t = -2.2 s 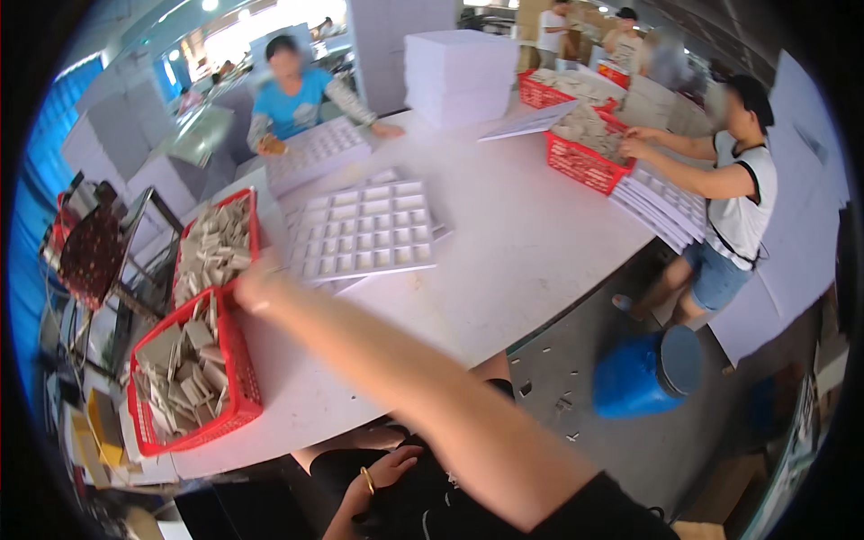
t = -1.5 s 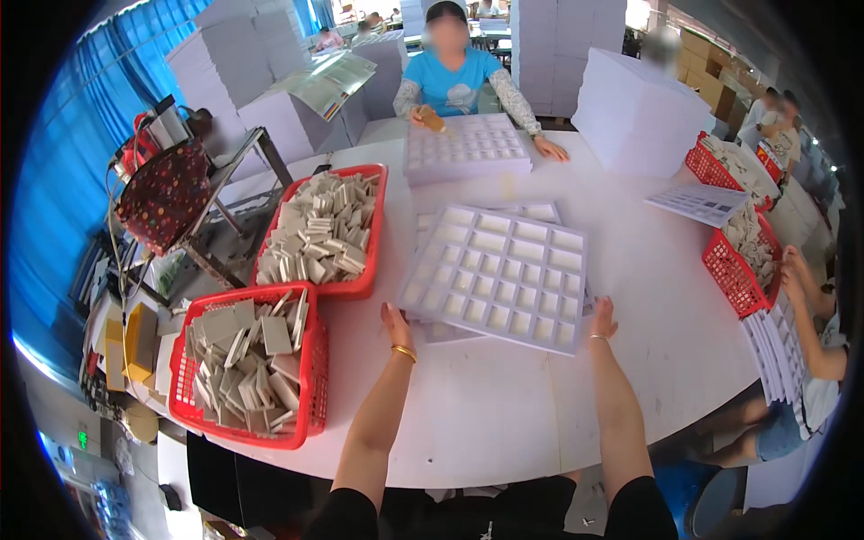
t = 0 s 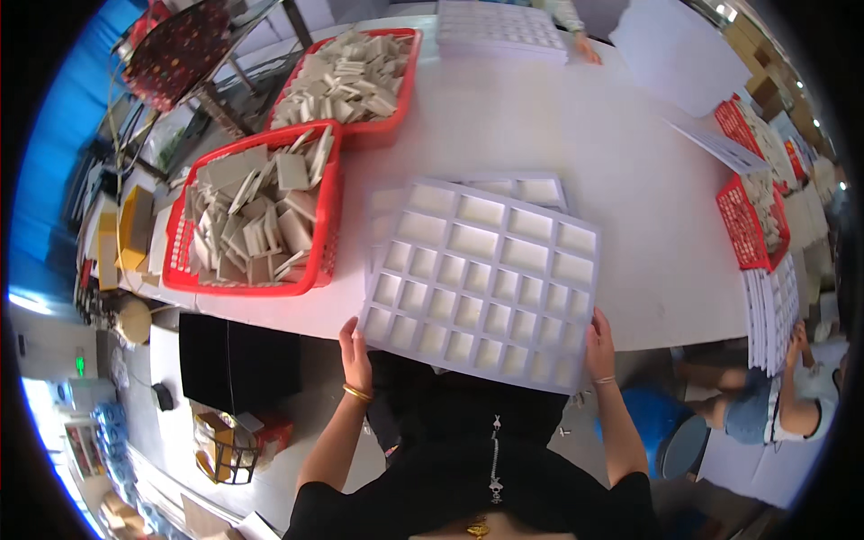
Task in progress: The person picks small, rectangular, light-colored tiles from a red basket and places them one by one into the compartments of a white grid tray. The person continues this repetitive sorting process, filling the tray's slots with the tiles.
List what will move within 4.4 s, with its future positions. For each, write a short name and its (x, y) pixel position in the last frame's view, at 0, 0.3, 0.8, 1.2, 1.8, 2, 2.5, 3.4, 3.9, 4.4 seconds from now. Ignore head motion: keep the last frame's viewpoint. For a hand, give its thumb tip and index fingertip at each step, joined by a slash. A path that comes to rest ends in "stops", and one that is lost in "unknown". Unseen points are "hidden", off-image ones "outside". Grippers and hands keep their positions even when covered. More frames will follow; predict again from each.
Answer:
white grid tray: (482, 283) (470, 272) (477, 258) (477, 272) stops
large beige tile: hidden hidden hidden hidden (290, 216) (255, 201) (433, 247) (466, 228) (469, 233) (466, 236)
large beige tile: hidden hidden hidden hidden (296, 214) (260, 199) (479, 200) (514, 180) (510, 184) (498, 192)
left hand: (357, 330)/(352, 317) (362, 334)/(357, 320) (381, 302)/(375, 290) (359, 316)/(351, 291) (286, 232)/(292, 220) (261, 230)/(261, 223) (422, 246)/(422, 237) (439, 231)/(459, 224) (449, 238)/(478, 226) (431, 254)/(458, 242)
right hand: (586, 323)/(589, 308) (603, 285)/(593, 272) (596, 287)/(583, 283) (612, 305)/(620, 293) (542, 292)/(544, 261) (487, 293)/(489, 255) (495, 209)/(495, 199) (528, 185)/(532, 174) (523, 187)/(525, 177) (514, 192)/(516, 185)

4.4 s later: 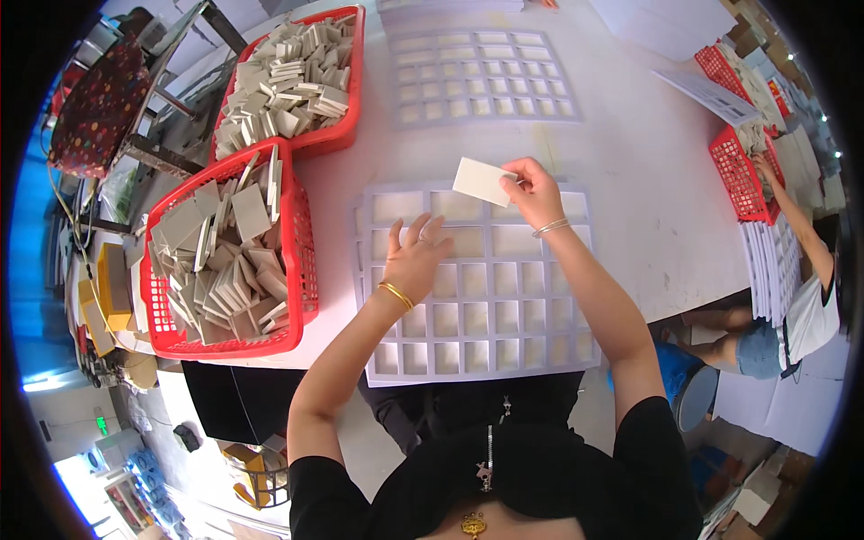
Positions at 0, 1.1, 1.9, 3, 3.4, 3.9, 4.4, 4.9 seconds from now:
large beige tile: (483, 182) (447, 203) (452, 209) stops
bunch of small beige tiles: hidden hidden (297, 93) (402, 267) (411, 285) (419, 285) (397, 296) (402, 301)
left hand: (420, 260)/(447, 242) (429, 226)/(442, 213) (320, 112)/(317, 88) (398, 264)/(413, 254) (409, 282)/(420, 271) (419, 284)/(428, 277) (388, 294)/(404, 284) (394, 298)/(409, 288)
right hand: (502, 180)/(503, 170) (476, 216)/(467, 204) (474, 229)/(469, 220) (478, 269)/(483, 258) (479, 268)/(477, 254) (472, 279)/(464, 260) (453, 273)/(452, 261) (457, 272)/(460, 263)

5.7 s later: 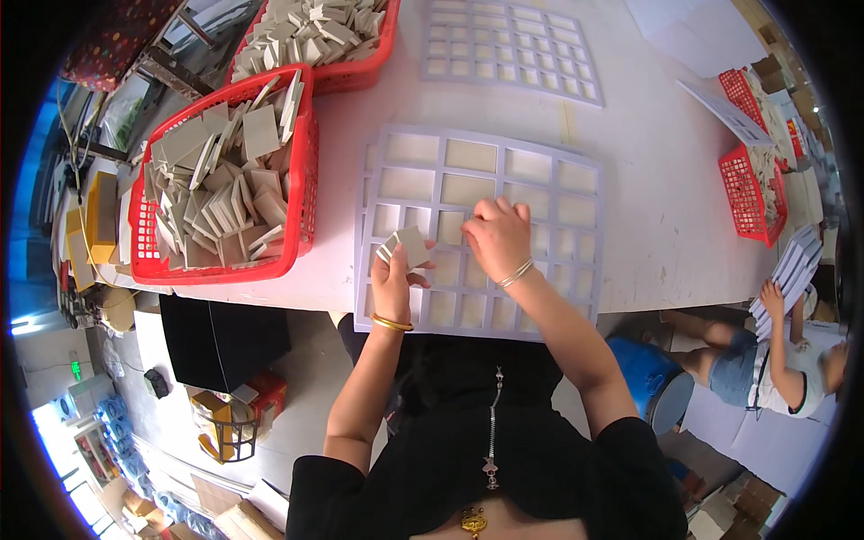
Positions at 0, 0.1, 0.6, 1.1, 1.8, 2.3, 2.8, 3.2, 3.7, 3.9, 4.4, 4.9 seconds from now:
white grid tray: (482, 229) (482, 229) (482, 229) (482, 229) (482, 229) (482, 229) (482, 229) (486, 234) (518, 222) (604, 235) (669, 234) (669, 234)
bunch of small beige tiles: (405, 246) (407, 246) (416, 251) (420, 254) (425, 260) (404, 279) (440, 296) (356, 275) (357, 276) (497, 259) (567, 282) (441, 225)
small beige tile: hidden hidden (429, 247) (474, 267) (471, 271) (475, 271) (478, 272) (478, 272) (478, 272) (478, 272) hidden hidden
small beige tile: hidden hidden hidden hidden hidden (452, 269) (452, 266) (482, 269) (482, 269) (482, 269) hidden hidden
left hand: (399, 241)/(415, 233) (400, 241)/(416, 234) (415, 245)/(428, 240) (420, 249)/(429, 247) (437, 262)/(430, 255) (407, 271)/(411, 266) (429, 298)/(446, 276) (367, 271)/(364, 262) (376, 266)/(385, 268) (509, 262)/(512, 250) (574, 275)/(575, 288) (391, 268)/(376, 253)
right hand: (472, 232)/(469, 237) (472, 234)/(468, 237) (457, 237)/(454, 235) (490, 261)/(491, 253) (476, 261)/(479, 247) (450, 259)/(451, 252) (515, 249)/(516, 234) (595, 298)/(609, 281) (629, 296)/(628, 290) (697, 292)/(692, 287) (636, 275)/(643, 252) (448, 217)/(448, 207)

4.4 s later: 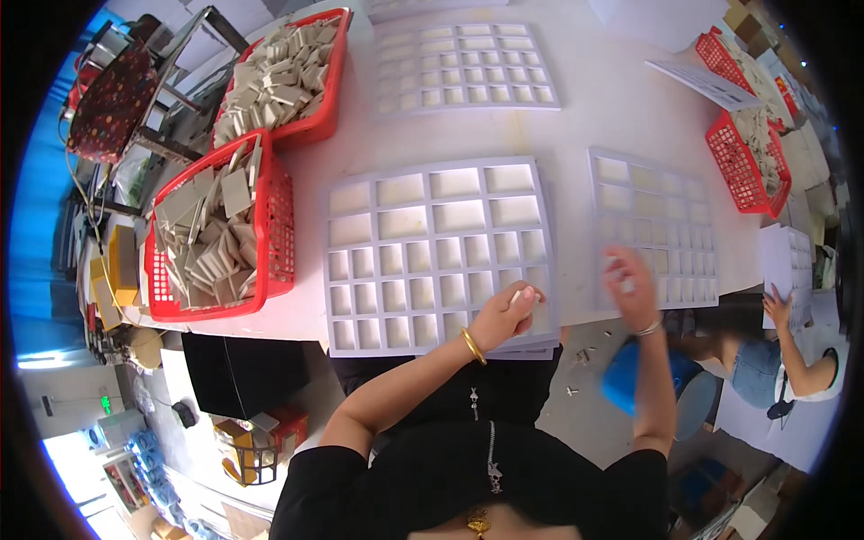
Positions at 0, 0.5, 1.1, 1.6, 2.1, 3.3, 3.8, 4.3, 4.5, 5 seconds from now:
bunch of small beige tiles: (524, 297) (395, 256) (398, 260) (397, 260) (398, 261) hidden (394, 259) stops
bunch of small beige tiles: hidden hidden hidden hidden (277, 77) (364, 238) (368, 285) (384, 299) (386, 301) (368, 306)
small beige tile: hidden hidden hidden hidden hidden (353, 222) (358, 256) (387, 272) (395, 271) (401, 295)
left hand: (529, 288)/(539, 302) (355, 298)/(342, 286) (217, 279)/(214, 275) (280, 109)/(279, 72) (292, 96)/(291, 83) (352, 232)/(367, 226) (350, 265)/(362, 274) (380, 281)/(381, 288) (373, 282)/(373, 276) (349, 285)/(361, 287)
right hand: (611, 280)/(614, 253) (405, 246)/(404, 237) (413, 270)/(413, 270) (414, 278)/(413, 279) (410, 281)/(410, 281) (380, 224)/(390, 221) (432, 248)/(434, 240) (414, 260)/(414, 247) (394, 274)/(396, 260) (397, 286)/(398, 274)

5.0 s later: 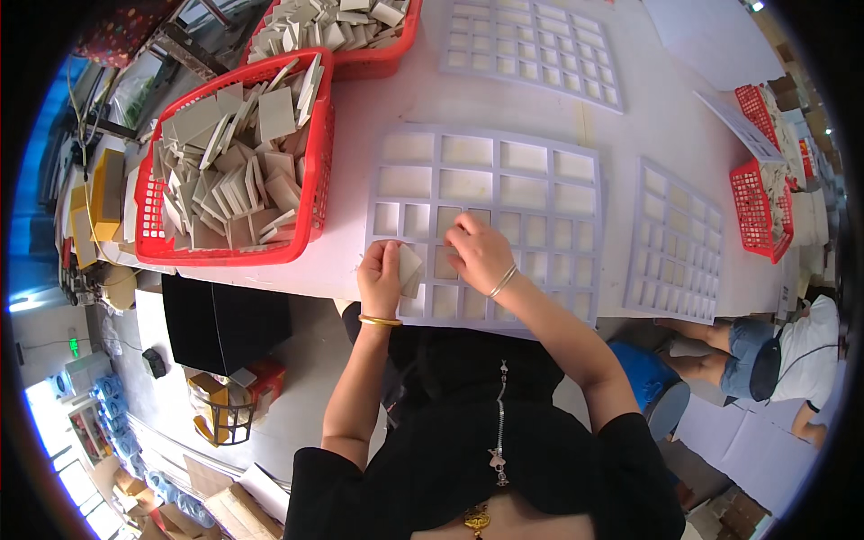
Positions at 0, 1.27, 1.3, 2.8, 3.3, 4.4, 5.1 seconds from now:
bunch of small beige tiles: (408, 269) hidden hidden (424, 251) (413, 209) hidden hidden
large beige tile: hidden hidden hidden (455, 215) (457, 190) stops
large beige tile: hidden hidden hidden (494, 219) (526, 157) (459, 156) (457, 154)
left hand: (390, 243)/(400, 247) (260, 185)/(242, 167) (262, 184)/(246, 166) (450, 219)/(451, 198) (437, 183)/(437, 168) (432, 208)/(436, 205) (358, 277)/(352, 265)
right hand: (445, 251)/(450, 239) (485, 259)/(483, 255) (485, 260)/(483, 256) (500, 220)/(507, 202) (543, 163)/(546, 155) (477, 173)/(466, 167) (585, 288)/(594, 277)

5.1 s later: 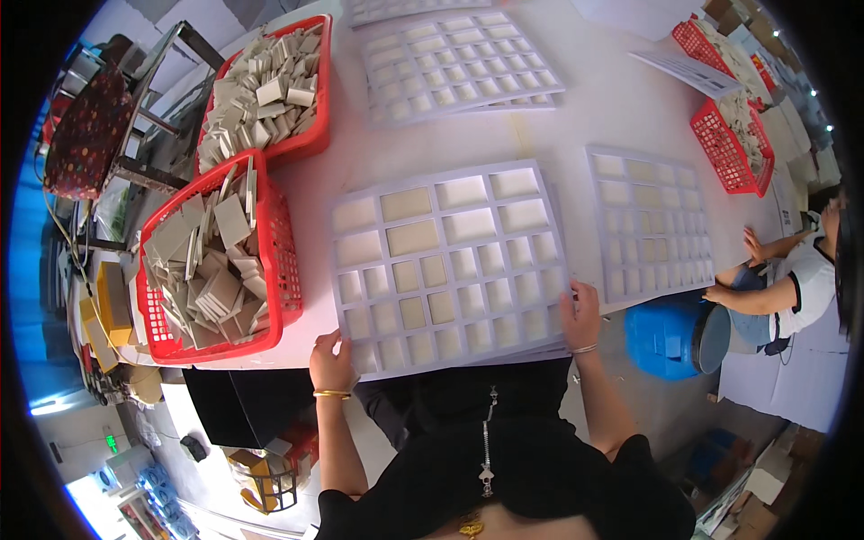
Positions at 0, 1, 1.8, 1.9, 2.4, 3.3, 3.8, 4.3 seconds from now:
white grid tray: (450, 267) (644, 221) (704, 262) stops
bunch of small beige tiles: hidden hidden (446, 318) (437, 322) (379, 319) (406, 301) (410, 307) (416, 310)
small beige tile: hidden hidden hidden (445, 318) (416, 276) stops
small beige tile: hidden hidden hidden hidden hidden (410, 296) (444, 273) (444, 273)
left hand: (346, 341)/(339, 330) (558, 270)/(557, 249) (435, 310)/(434, 309) (429, 316)/(423, 313) (358, 313)/(363, 311) (398, 299)/(401, 289) (405, 303)/(399, 292) (408, 317)/(416, 300)
right hand: (563, 297)/(571, 282) (730, 248)/(740, 243) (453, 334)/(453, 305) (447, 334)/(443, 305) (422, 272)/(417, 261) (419, 295)/(413, 281) (454, 264)/(447, 255) (449, 276)/(441, 268)

